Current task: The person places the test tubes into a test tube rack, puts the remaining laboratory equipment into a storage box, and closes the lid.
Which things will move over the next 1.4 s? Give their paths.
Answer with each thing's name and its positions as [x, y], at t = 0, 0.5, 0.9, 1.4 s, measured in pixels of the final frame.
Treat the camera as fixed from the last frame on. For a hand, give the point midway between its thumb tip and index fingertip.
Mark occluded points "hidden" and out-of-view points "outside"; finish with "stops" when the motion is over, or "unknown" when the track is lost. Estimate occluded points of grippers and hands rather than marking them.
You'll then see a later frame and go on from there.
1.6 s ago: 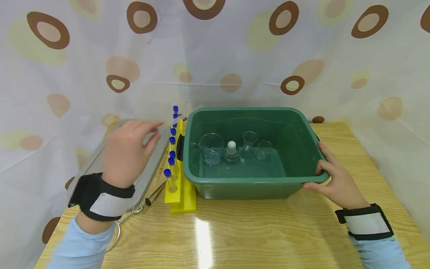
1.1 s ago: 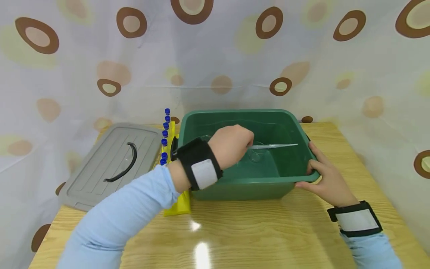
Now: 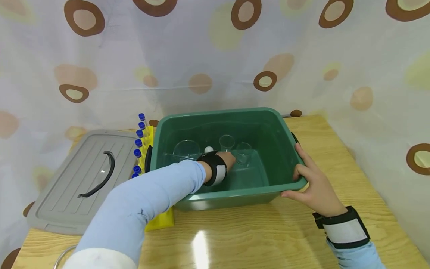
left hand: [229, 168] [230, 168] [230, 170] [246, 159]

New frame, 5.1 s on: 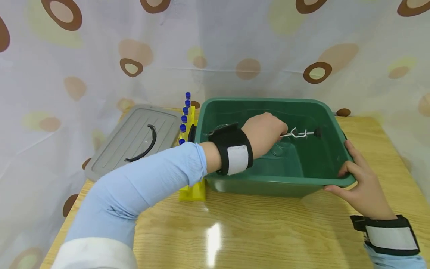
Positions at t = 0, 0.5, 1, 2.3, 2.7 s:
metal support ring with clamp: [280, 136] [279, 151] [275, 162] [274, 167] [273, 167]
left hand: [284, 139] [276, 149] [271, 158] [270, 162] [271, 162]

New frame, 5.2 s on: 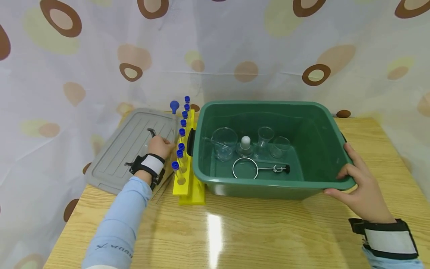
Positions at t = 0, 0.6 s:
glass pipette with blue bulb: [170, 132] [155, 81]
left hand: [179, 148] [158, 115]

